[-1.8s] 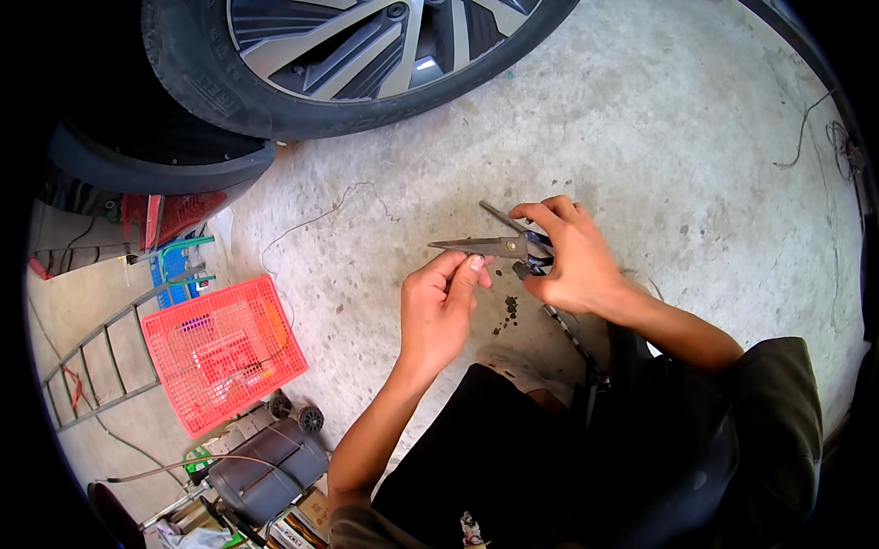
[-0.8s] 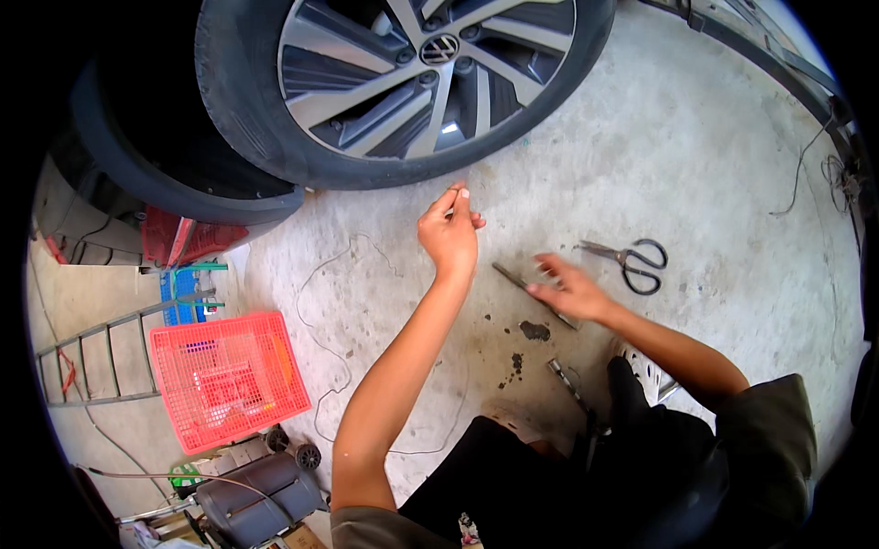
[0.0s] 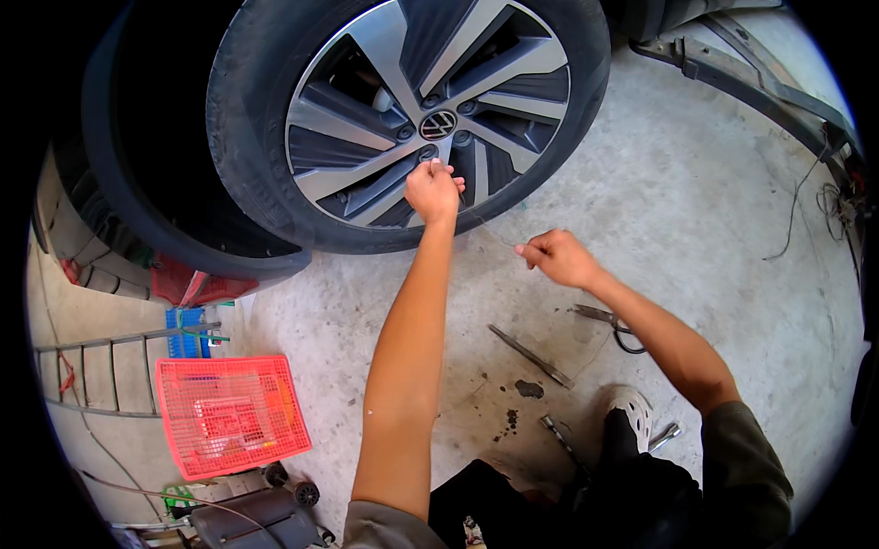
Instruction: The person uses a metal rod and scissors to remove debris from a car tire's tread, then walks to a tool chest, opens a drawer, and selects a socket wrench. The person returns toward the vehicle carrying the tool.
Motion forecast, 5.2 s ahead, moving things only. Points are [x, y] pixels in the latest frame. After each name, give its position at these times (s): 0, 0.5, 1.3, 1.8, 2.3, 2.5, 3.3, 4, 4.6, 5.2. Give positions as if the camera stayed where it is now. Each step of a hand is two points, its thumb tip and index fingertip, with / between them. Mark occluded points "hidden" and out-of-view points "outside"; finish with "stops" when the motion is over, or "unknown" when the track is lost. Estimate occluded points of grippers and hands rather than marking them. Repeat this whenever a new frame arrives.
thin bent metal wire: [500, 240] [508, 185] [505, 162] [526, 269] [516, 249] [507, 261] [521, 190] [491, 273] [483, 290] hidden
left hand: [438, 162]/[448, 166] [436, 165]/[444, 170] [441, 163]/[438, 160] [485, 182]/[495, 182] [438, 177]/[451, 170] [430, 172]/[443, 166] [413, 140]/[427, 133] [444, 166]/[439, 175] [431, 179]/[449, 181] [409, 540]/[389, 545]
right hand: [517, 250]/[533, 266] [551, 196]/[562, 195] [545, 161]/[556, 167] [552, 294]/[566, 316] [546, 270]/[575, 290] [535, 272]/[562, 291] [549, 204]/[564, 221] [506, 306]/[521, 323] [517, 320]/[521, 323] [602, 338]/[604, 338]

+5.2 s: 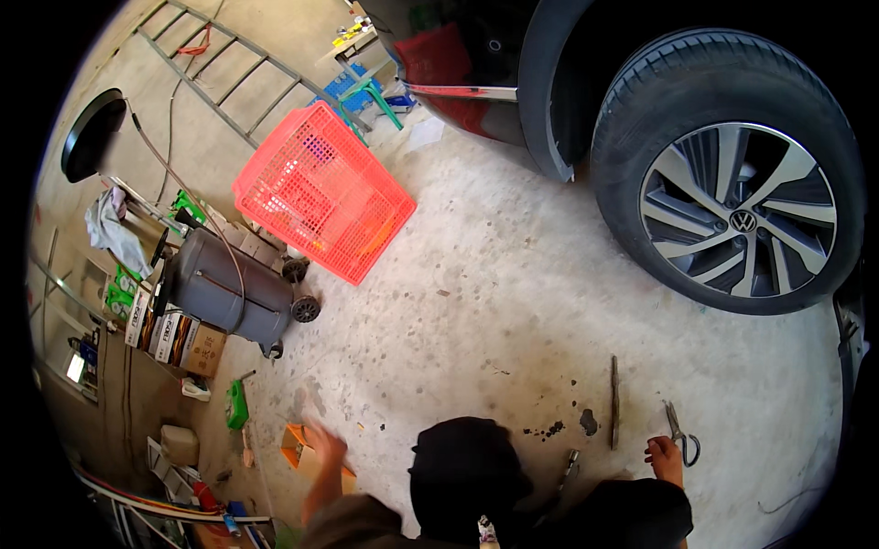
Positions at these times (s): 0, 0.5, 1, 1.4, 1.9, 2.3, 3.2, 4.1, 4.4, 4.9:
cigarette: hidden hidden hidden hidden hidden outside hidden [450, 10] [456, 19] [488, 5]
left hand: [373, 420]/[354, 408] [464, 403]/[467, 395] unknown
right hand: [672, 440]/[669, 441] [644, 332]/[649, 329] [613, 385]/[604, 388] [90, 107]/[116, 138] [180, 40]/[185, 66] [253, 10]/[254, 28] outside outside outside outside

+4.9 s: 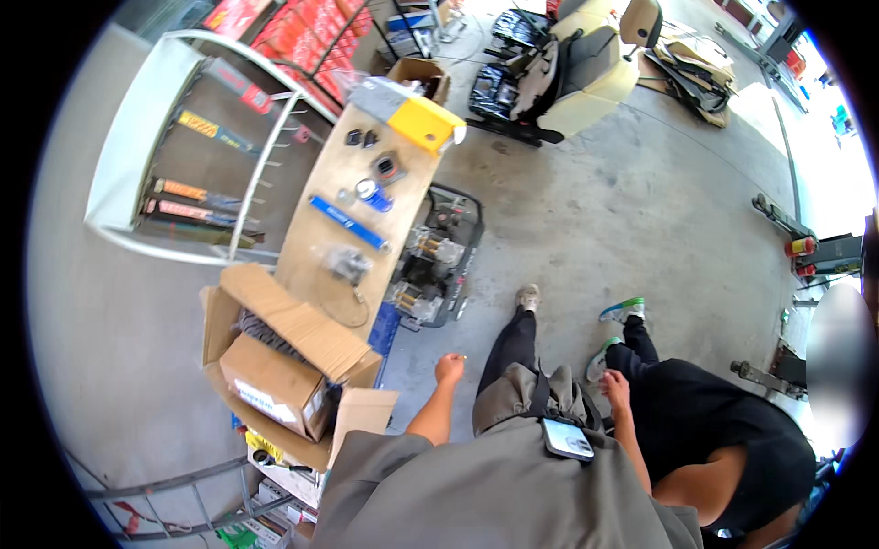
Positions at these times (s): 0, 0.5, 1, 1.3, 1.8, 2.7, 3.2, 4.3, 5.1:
cigarette: [464, 357] [551, 192] [622, 164] [659, 141] [771, 131] [803, 136] [813, 153] hidden hidden
left hand: [467, 354]/[464, 356] [549, 192]/[546, 189] [628, 160]/[623, 159] [665, 134]/[661, 136] [771, 129]/[769, 130] [804, 134]/[802, 135] [815, 154]/[813, 155] [855, 227]/[854, 227] unknown
right hand: [608, 376]/[605, 374] [642, 333]/[638, 334] [721, 251]/[716, 255] [732, 251]/[726, 255] [756, 234]/[752, 237] [806, 203]/[803, 204] [841, 219]/[839, 221] [849, 269]/[846, 270] [857, 301]/[855, 302]

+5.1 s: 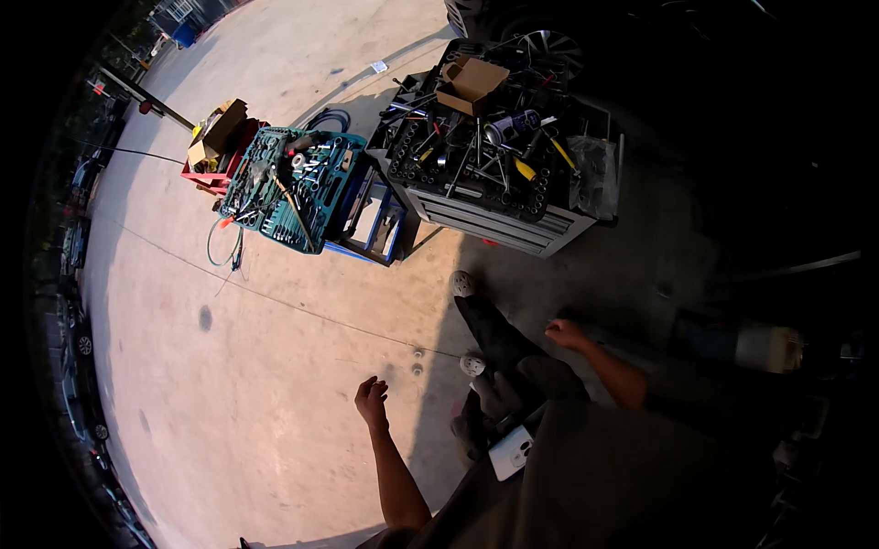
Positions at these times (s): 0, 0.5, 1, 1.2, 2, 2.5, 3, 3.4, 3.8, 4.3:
grey tool chest drawer: [488, 214] hidden hidden hidden [473, 248] [485, 261] [472, 271] [471, 270] stops
cigarette: hidden hidden [338, 295] [354, 313] [367, 303] [369, 349] [357, 381] [357, 355] [372, 334] [382, 349]
left hand: [378, 389]/[378, 381] [369, 399]/[369, 396] [334, 295]/[336, 288] [345, 314]/[348, 307] [369, 302]/[369, 293] [368, 345]/[370, 341] [357, 379]/[358, 375] [354, 356]/[356, 352] [370, 336]/[372, 330] [381, 349]/[383, 345]
right hand: [546, 332]/[549, 327] [544, 259]/[553, 241] [540, 235]/[550, 226] [541, 248]/[549, 241] [547, 262]/[557, 251] [526, 320]/[541, 313] [498, 350]/[504, 357] [492, 348]/[500, 356] [480, 312]/[482, 309] [468, 299]/[474, 302]

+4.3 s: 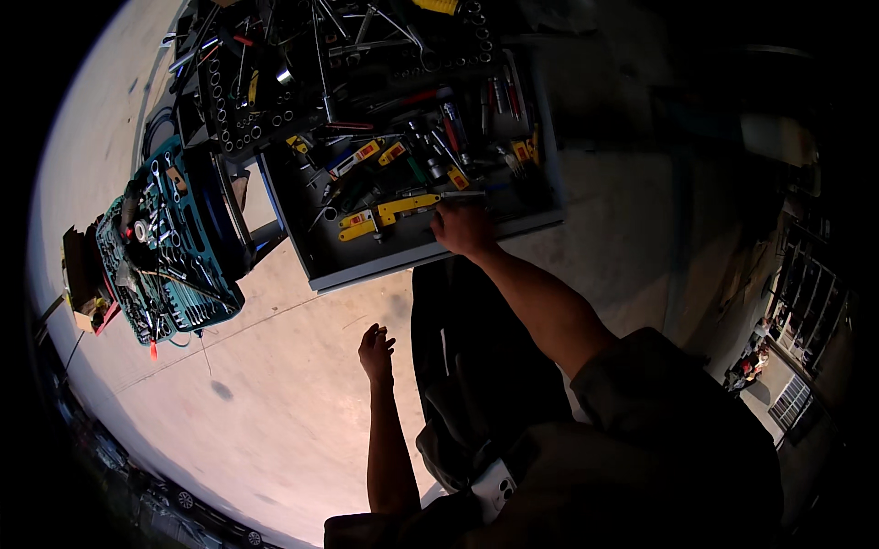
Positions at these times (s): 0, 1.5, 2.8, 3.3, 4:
left hand: [381, 333]/[378, 323] [391, 320]/[392, 312] [551, 534]/[584, 511] [526, 530]/outside [563, 499]/[419, 548]

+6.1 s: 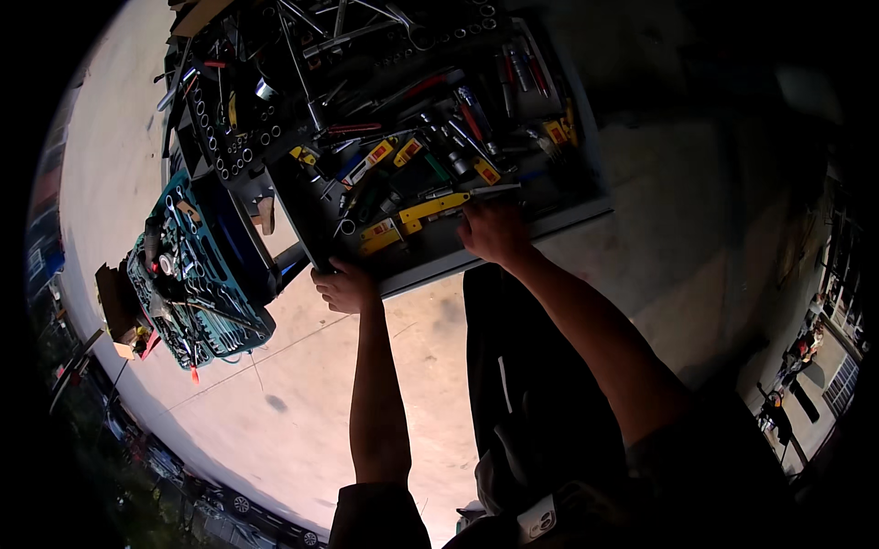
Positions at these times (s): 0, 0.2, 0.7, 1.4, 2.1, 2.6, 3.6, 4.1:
left hand: [334, 257]/[312, 271] [337, 257]/[313, 271] [338, 256]/[309, 268] [345, 250]/[306, 267] [351, 249]/[314, 264] stops

